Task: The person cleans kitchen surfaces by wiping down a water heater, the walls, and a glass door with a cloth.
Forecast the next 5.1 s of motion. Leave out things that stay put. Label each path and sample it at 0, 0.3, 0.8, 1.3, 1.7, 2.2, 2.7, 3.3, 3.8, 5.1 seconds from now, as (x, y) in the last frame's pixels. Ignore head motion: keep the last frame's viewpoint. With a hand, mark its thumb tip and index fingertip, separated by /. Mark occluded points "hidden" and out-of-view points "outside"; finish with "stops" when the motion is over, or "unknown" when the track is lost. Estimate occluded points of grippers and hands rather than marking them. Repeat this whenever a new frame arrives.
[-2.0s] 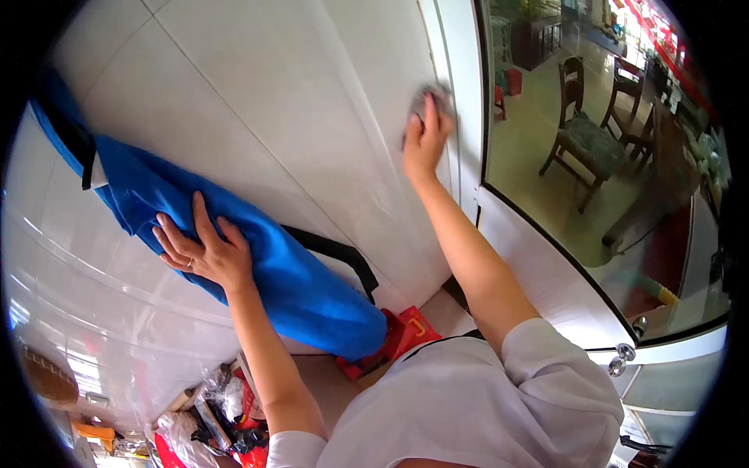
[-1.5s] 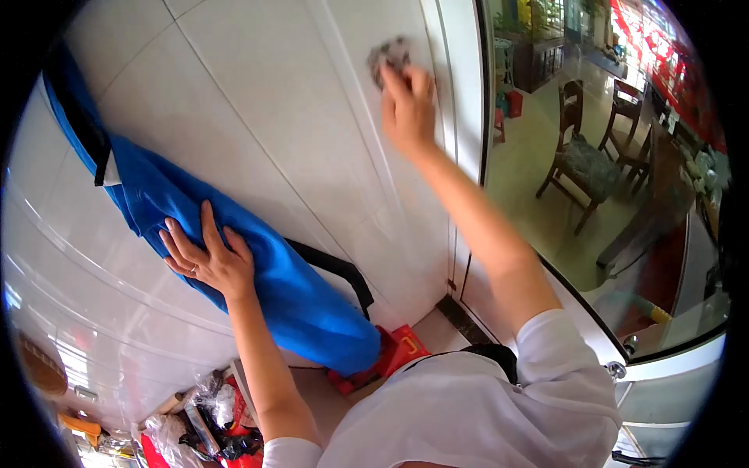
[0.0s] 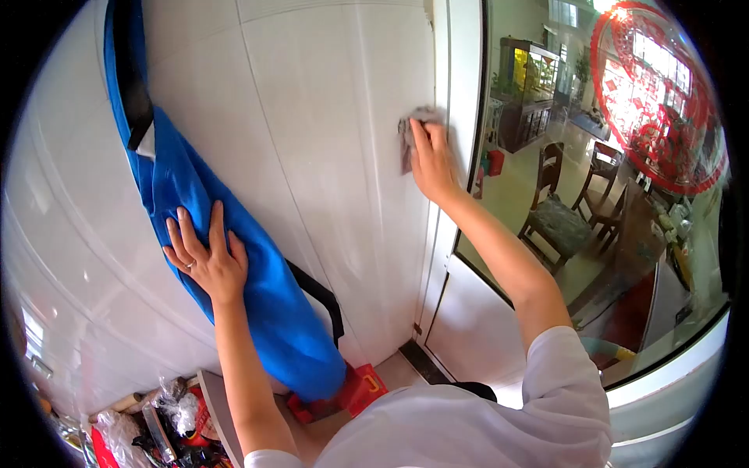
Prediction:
grey cleaning cloth: (417, 131) (402, 41) (400, 86) (377, 213) (405, 200) (460, 111) outside outside (512, 28) hidden
left hand: (225, 228)/(218, 203) (223, 228)/(216, 203) (238, 232)/(231, 206) (359, 271)/(371, 245) (431, 242)/(407, 188) (483, 129)/(453, 104) outside outside (543, 69)/(524, 27) unknown
right hand: (413, 152)/(413, 122) (393, 66)/(393, 37) (403, 110)/(395, 90) (386, 235)/(371, 218) (415, 204)/(404, 184) (582, 166)/(586, 130) (669, 144)/(667, 115) (641, 72)/(638, 50) (646, 107)/(645, 87) unknown

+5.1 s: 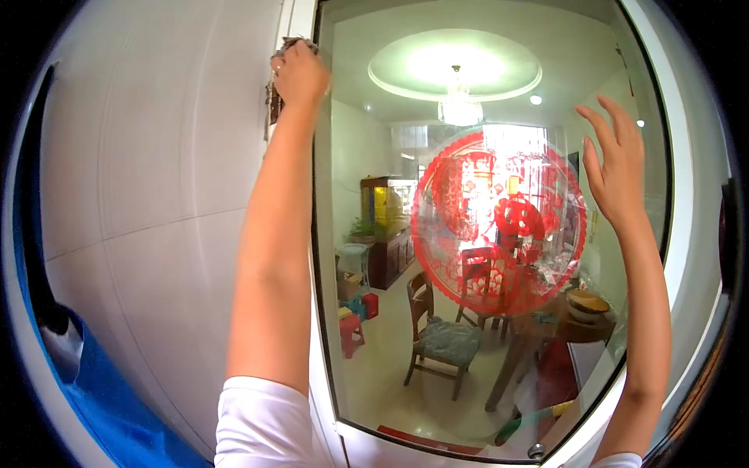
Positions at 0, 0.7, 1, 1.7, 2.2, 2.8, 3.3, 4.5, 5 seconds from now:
grey cleaning cloth: (293, 51) (319, 8) outside (493, 31) outside hidden hidden (580, 115) (359, 76)
left hand: (318, 59)/(303, 48) (359, 14)/(334, 4) outside (515, 89)/(505, 37) outside outside (632, 30)/outside (590, 204)/(593, 131) (414, 106)/(375, 70)
right hand: (594, 141)/(586, 109) (598, 144)/(585, 110) (594, 145)/(584, 112) (593, 148)/(584, 114) (643, 153)/(641, 123) (651, 159)/(658, 129) (657, 156)/(667, 131) (658, 177)/(662, 154) (628, 233)/(628, 203)

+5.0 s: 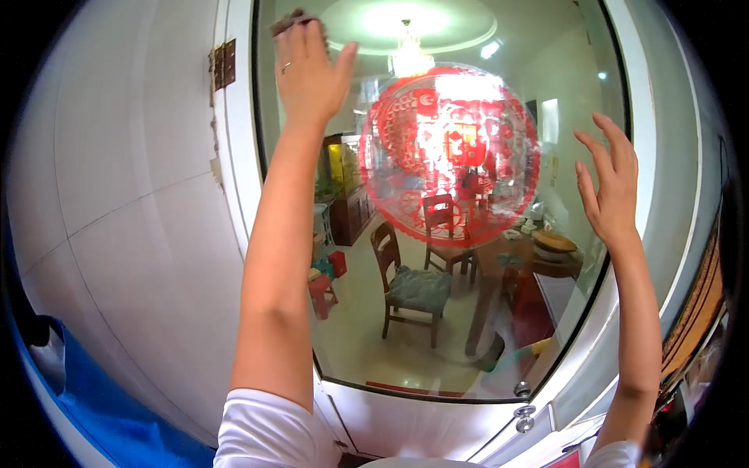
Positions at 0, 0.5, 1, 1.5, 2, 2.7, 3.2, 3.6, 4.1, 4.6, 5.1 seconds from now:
grey cleaning cloth: (298, 29) (377, 188) (485, 56) (571, 64) (604, 95) (633, 84) (609, 15) (587, 85) (605, 111) (518, 300) (429, 338)
left hand: (355, 52)/(315, 22) (405, 253)/(389, 197) (519, 148)/(503, 76) (566, 58)/(554, 45) (527, 77)/(513, 26) (526, 74)/(510, 27) (519, 74)/(511, 26) (532, 71)/(513, 23) (521, 124)/(528, 74) (443, 316)/(428, 288) (410, 349)/(392, 329)
right hand: (587, 163)/(584, 133) (559, 159)/(560, 129) (567, 187)/(569, 153) (538, 90)/(564, 56) (607, 127)/(609, 91) (626, 102)/(643, 80) (610, 17)/(621, 2) (580, 128)/(584, 87) (597, 139)/(613, 102) (511, 327)/(509, 302) (447, 356)/(426, 338)

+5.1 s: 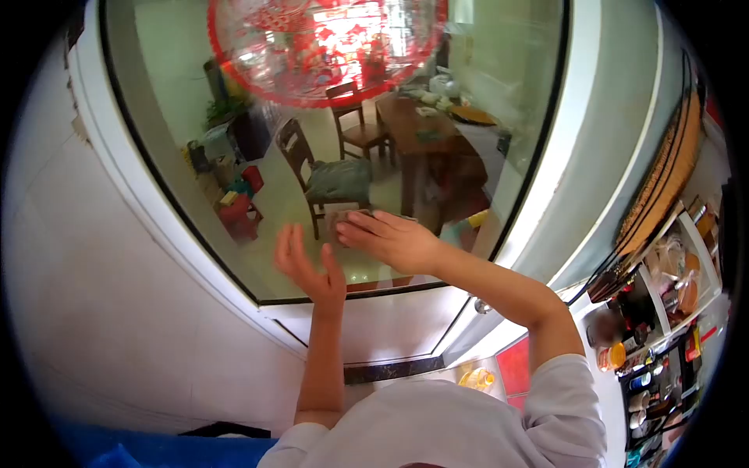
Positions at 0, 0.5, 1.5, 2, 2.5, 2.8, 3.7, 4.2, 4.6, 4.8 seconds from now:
grey cleaning cloth: (348, 227) (300, 207) (258, 261) (213, 246) (258, 306) (295, 301) (374, 240) (474, 227) (434, 295) (484, 286)
left hand: (327, 246)/(299, 227) (327, 272)/(298, 252) (290, 258)/(262, 257) (224, 267)/(220, 248) (268, 314)/(263, 302) (309, 306)/(298, 298) (352, 255)/(365, 239) (450, 251)/(467, 230) (423, 304)/(440, 292) (474, 299)/(483, 274)
right hand: (375, 245)/(344, 229) (328, 232)/(297, 212) (430, 188)/(420, 167) (431, 188)/(420, 168) (427, 188)/(414, 168) (427, 189)/(413, 168) (469, 239)/(462, 227) (487, 275)/(484, 264) (480, 312)/(478, 304) (481, 303)/(475, 284)

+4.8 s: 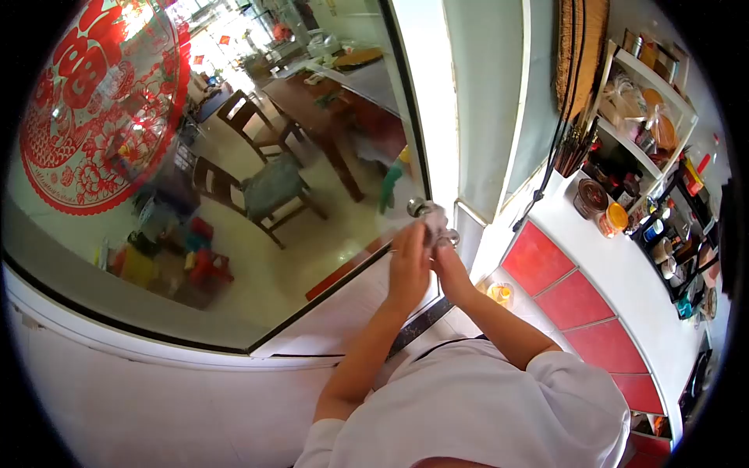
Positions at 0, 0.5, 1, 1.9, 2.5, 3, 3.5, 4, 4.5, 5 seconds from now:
grey cleaning cloth: (432, 227) (430, 118) (448, 179) (466, 120) (480, 95) outside (536, 100) (534, 61) (530, 63) (538, 88)
left hand: (427, 248)/(421, 219) (418, 265)/(413, 234) (429, 258)/(428, 233) (452, 258)/(460, 229) (534, 144)/(492, 100) (526, 26)/outside (541, 141)/(532, 105) (523, 160)/(502, 108) (521, 165)/(503, 109) (507, 146)/(498, 109)
right hand: (437, 247)/(424, 228) (434, 132)/(438, 107) (455, 190)/(452, 166) (478, 129)/(476, 123) (492, 108)/(489, 92) (538, 136)/(545, 107) (537, 128)/(544, 83) (519, 73)/(533, 41) (515, 83)/(523, 49) (528, 97)/(534, 66)

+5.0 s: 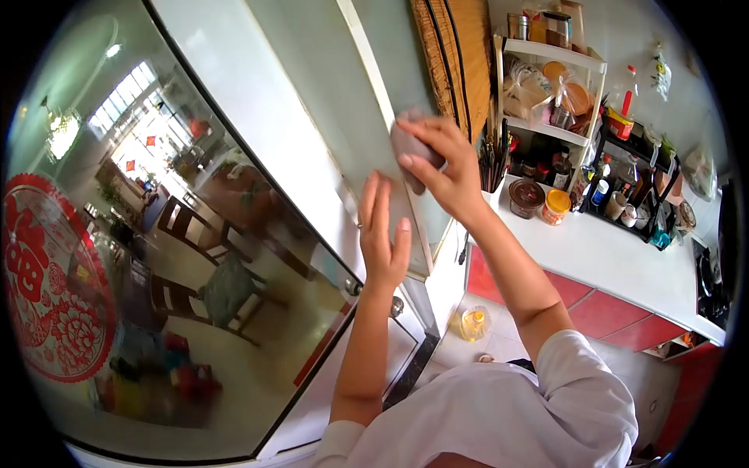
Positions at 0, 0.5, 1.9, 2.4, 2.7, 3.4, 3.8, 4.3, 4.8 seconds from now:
grey cleaning cloth: (413, 147) (418, 195) (387, 188) (310, 68) outside hidden hidden hidden hidden
left hand: (403, 217)/(385, 181) (401, 216)/(385, 181) (392, 210)/(374, 185) (386, 85)/(312, 64) outside unknown
right hand: (405, 162)/(403, 126) (406, 216)/(415, 185) (420, 198)/(398, 173) (417, 152)/(407, 124) (390, 95)/(378, 58) (358, 95)/(361, 30) (362, 49)/outside (334, 23)/outside (332, 30)/(298, 19)

